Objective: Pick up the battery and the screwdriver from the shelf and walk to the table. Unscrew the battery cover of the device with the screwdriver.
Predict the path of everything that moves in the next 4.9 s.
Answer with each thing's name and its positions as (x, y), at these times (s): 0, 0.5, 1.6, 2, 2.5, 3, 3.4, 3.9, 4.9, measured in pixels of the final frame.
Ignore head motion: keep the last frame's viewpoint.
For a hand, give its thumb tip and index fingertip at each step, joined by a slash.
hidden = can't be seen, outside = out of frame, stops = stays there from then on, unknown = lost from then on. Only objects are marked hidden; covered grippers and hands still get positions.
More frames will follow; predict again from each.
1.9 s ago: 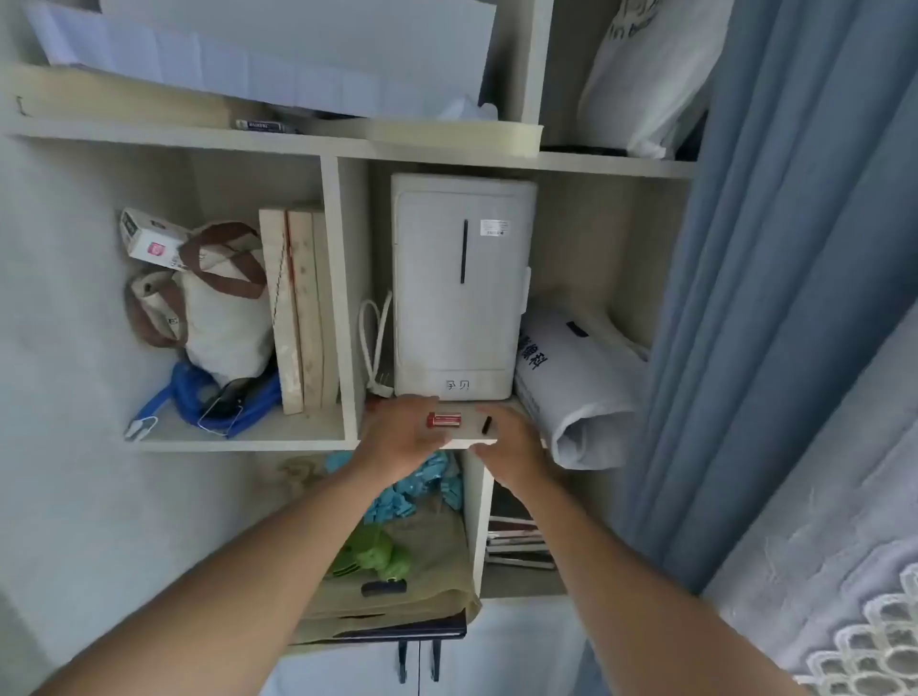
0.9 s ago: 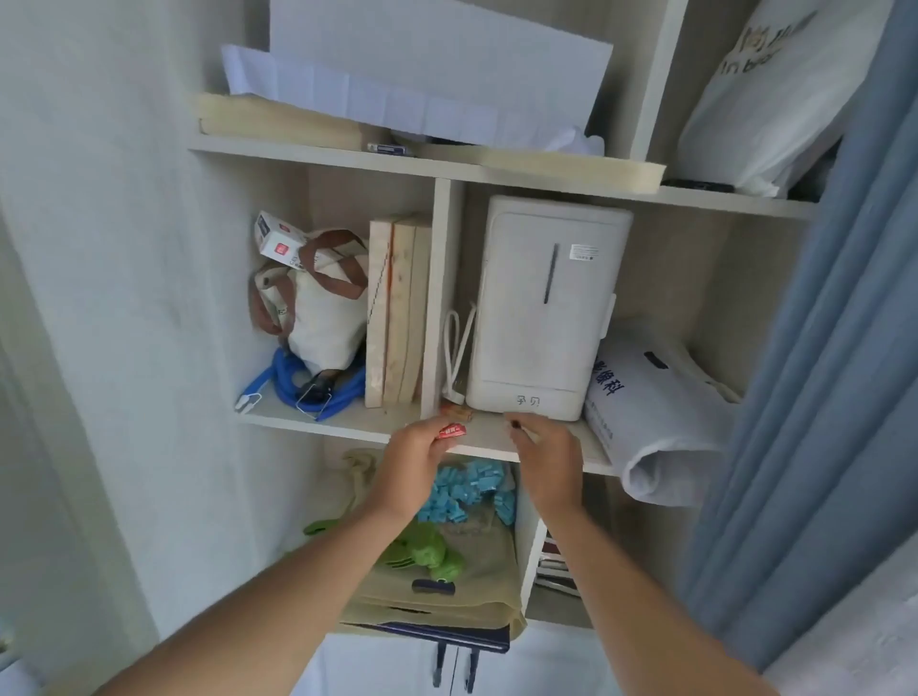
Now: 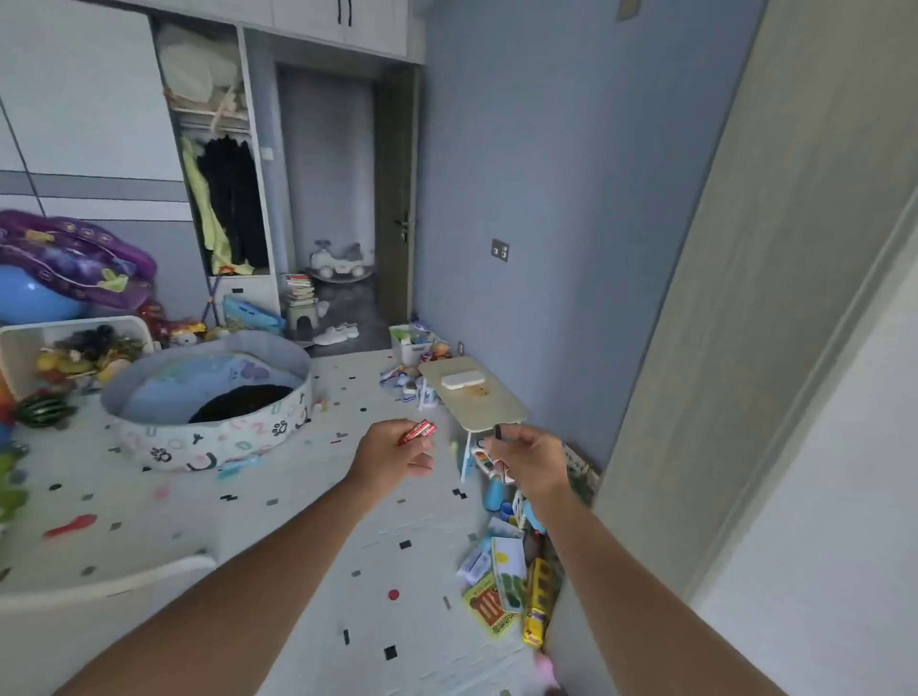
red AA battery: (417, 429) (391, 367) (420, 319) (436, 323) (456, 352) (462, 391) (461, 402) (462, 401) hidden
red AA battery: (423, 432) (397, 369) (422, 321) (438, 325) (457, 354) (458, 382) (460, 404) (459, 402) hidden
small black-handled screwdriver: (499, 433) (446, 362) (444, 318) (451, 325) (465, 354) (469, 386) (474, 394) (472, 388) (464, 365)
left hand: (424, 447)/(432, 443) (400, 373)/(400, 373) (422, 322)/(423, 324) (437, 325)/(439, 328) (455, 355)/(458, 355) (461, 392)/(465, 394) (457, 404)/(466, 403) (457, 404)/(465, 401) (470, 361)/(473, 361)
right hand: (488, 453)/(491, 446) (438, 369)/(439, 368) (441, 321)/(442, 320) (448, 326)/(451, 327) (463, 355)/(466, 356) (469, 387)/(472, 386) (475, 392)/(478, 394) (473, 386)/(477, 388) (468, 364)/(469, 364)

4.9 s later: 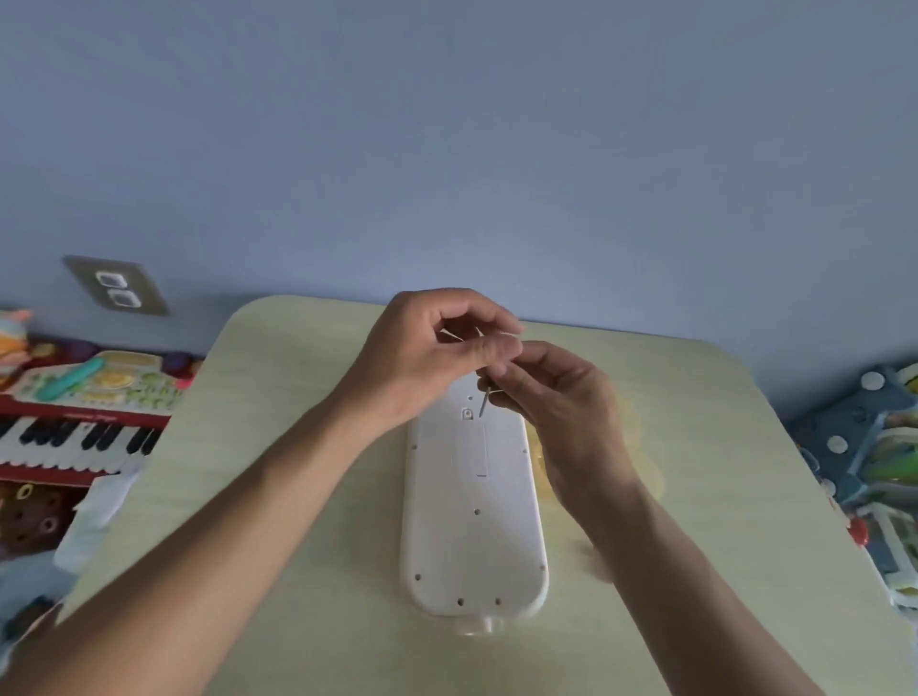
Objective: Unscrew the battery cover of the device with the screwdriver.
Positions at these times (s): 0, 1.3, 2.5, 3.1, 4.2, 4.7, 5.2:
small black-handled screwdriver: (488, 390) (473, 391) (470, 395) (481, 376) (506, 397) stops
left hand: (513, 343)/(511, 327) (495, 359)/(485, 353) (503, 359)/(474, 359) (454, 398)/(459, 387) (484, 428)/(460, 421) (483, 441)/(465, 419) (486, 428)/(474, 404)
right hand: (491, 364)/(486, 360) (471, 373)/(468, 379) (468, 373)/(475, 379) (486, 370)/(472, 379) (498, 386)/(490, 396) stops

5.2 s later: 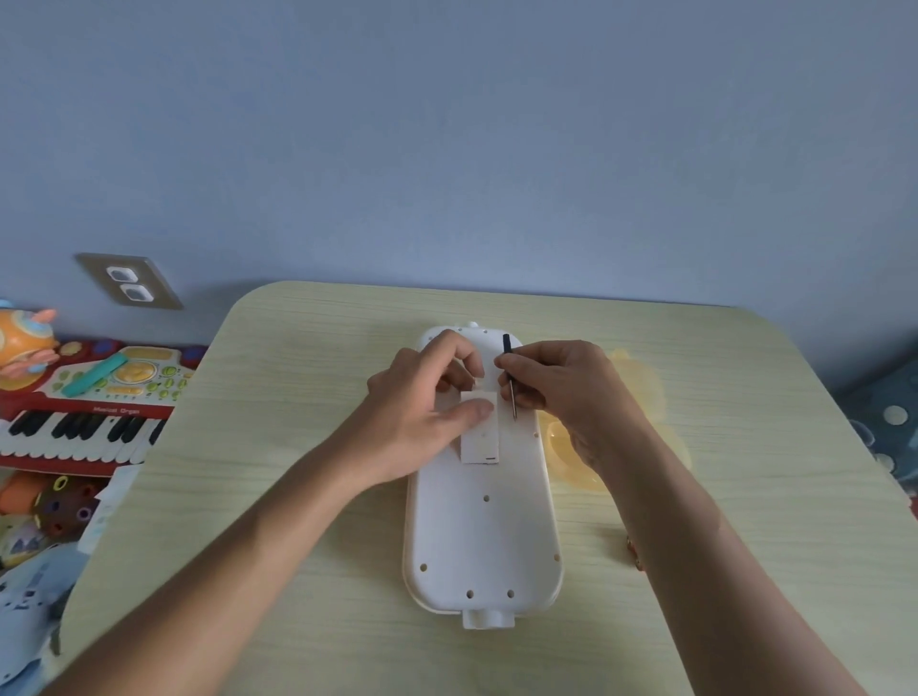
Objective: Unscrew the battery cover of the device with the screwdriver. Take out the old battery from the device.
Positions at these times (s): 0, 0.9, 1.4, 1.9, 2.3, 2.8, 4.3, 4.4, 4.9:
small black-handled screwdriver: (511, 373) (714, 446) (718, 455) (723, 467) stops
white battery cover: (479, 429) (348, 442) (345, 439) stops
orange and gold AA battery: hidden (465, 434) (465, 434) (465, 434) (465, 435) (468, 437) (652, 474) (697, 451) (697, 451)
orange and gold AA battery: hidden (482, 433) (482, 433) (480, 431) (483, 435) (502, 434) (653, 474) (683, 460) (683, 460)
left hand: (490, 404)/(477, 380) (354, 421)/(353, 403) (430, 408)/(434, 390) (449, 412)/(463, 402) (449, 410)/(463, 402) (478, 414)/(469, 406) (612, 463)/(594, 414) (615, 485)/(593, 363) (598, 466)/(588, 319)
right hand: (504, 362)/(498, 372) (709, 453)/(712, 443) (624, 414)/(633, 388) (479, 451)/(501, 441) (505, 430)/(499, 429) (501, 449)/(479, 430) (608, 455)/(613, 437) (635, 454)/(646, 402) (639, 475)/(681, 354)

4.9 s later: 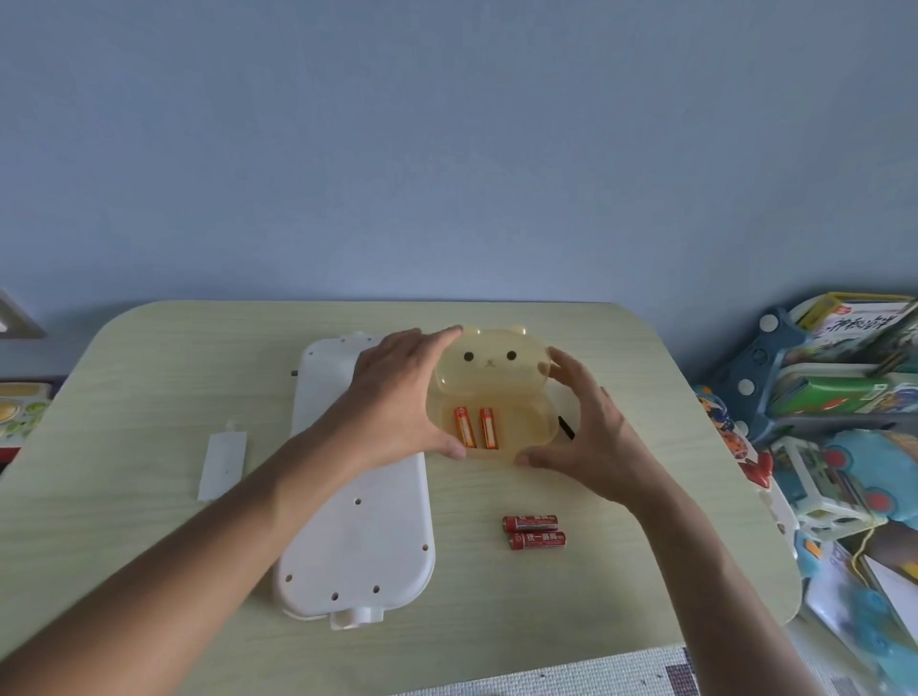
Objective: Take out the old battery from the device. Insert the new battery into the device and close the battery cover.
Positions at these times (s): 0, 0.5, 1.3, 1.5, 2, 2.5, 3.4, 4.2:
red AA battery: (531, 522) (531, 522) (531, 522) (518, 527) (528, 499) (388, 397) (343, 441) (348, 449)
red AA battery: (538, 540) (538, 540) (538, 540) (535, 539) (539, 527) (450, 405) (370, 421) (373, 441)
left hand: (474, 458)/(461, 323) (477, 437)/(482, 399) (519, 533)/(534, 493) (515, 560)/(538, 511) (513, 496)/(525, 491) (380, 389)/(387, 384) (348, 420)/(343, 412) (345, 426)/(350, 408)
right hand: (513, 463)/(547, 349) (531, 418)/(532, 367) (538, 521)/(544, 492) (530, 576)/(536, 537) (534, 544)/(540, 522) (447, 425)/(447, 404) (365, 433)/(353, 410) (369, 450)/(362, 431)

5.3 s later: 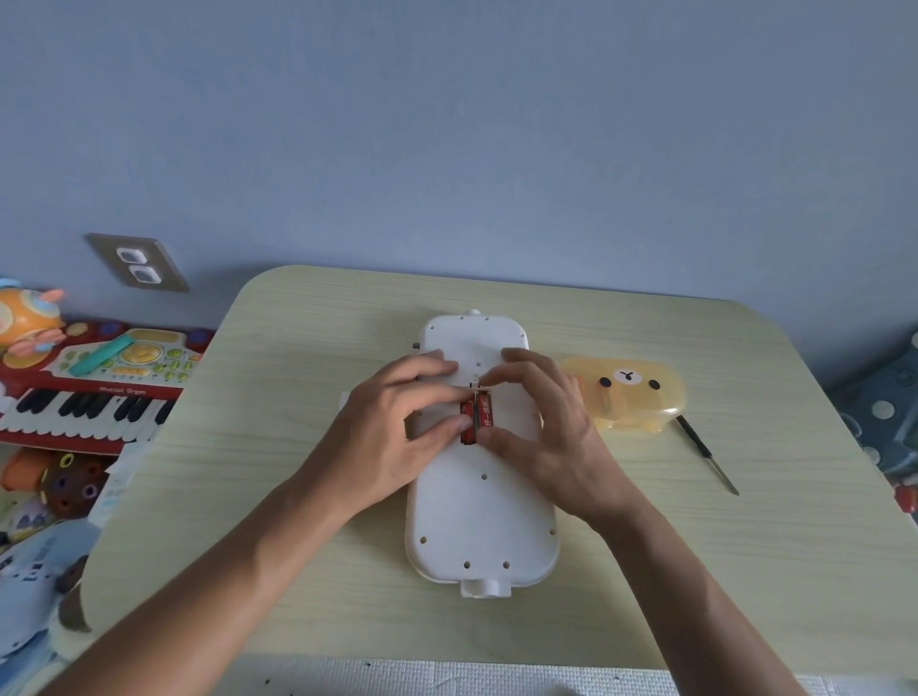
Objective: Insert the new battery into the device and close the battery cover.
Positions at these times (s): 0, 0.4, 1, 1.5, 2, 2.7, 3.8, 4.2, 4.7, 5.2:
white battery cover: (346, 400) (346, 400) (359, 421) (447, 382) (476, 407) (482, 407) stops
left hand: (461, 422)/(466, 392) (462, 416)/(469, 386) (359, 439)/(360, 385) (440, 383)/(450, 334) (474, 411)/(491, 363) (483, 416)/(495, 361) (480, 412)/(495, 360) (472, 425)/(471, 382) (472, 424)/(465, 394) (489, 416)/(482, 355)
right hand: (475, 433)/(482, 389) (473, 427)/(483, 368) (449, 429)/(460, 353) (461, 460)/(474, 356) (464, 470)/(470, 358) (462, 469)/(464, 359) (466, 471)/(473, 350) (469, 474)/(489, 359) (470, 472)/(483, 395) (711, 417)/(714, 400)

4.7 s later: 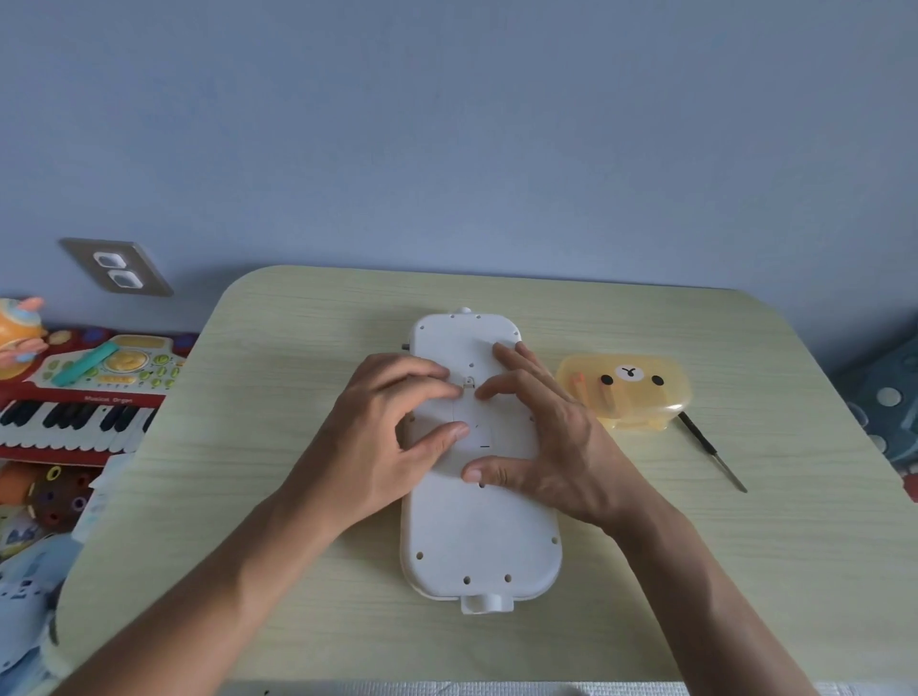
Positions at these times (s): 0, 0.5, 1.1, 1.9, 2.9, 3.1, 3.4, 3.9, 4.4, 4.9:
small black-handled screwdriver: (711, 451) (711, 451) (725, 357) (483, 340) (467, 356) (465, 356) (467, 356) (473, 346) (467, 357) (475, 346)
left hand: (464, 430)/(456, 398) (481, 422)/(473, 357) (488, 451)/(467, 353) (486, 451)/(464, 348) (483, 311)/(484, 315) (491, 327)/(482, 317) (489, 322)/(501, 303) (497, 328)/(497, 307) (497, 325)/(498, 312) (477, 321)/(503, 298)
right hand: (462, 480)/(475, 398) (713, 414)/(715, 395) (737, 340)/(729, 331) (507, 327)/(496, 324) (475, 340)/(463, 330) (464, 336)/(471, 347) (476, 344)/(466, 334) (469, 344)/(471, 352) stops

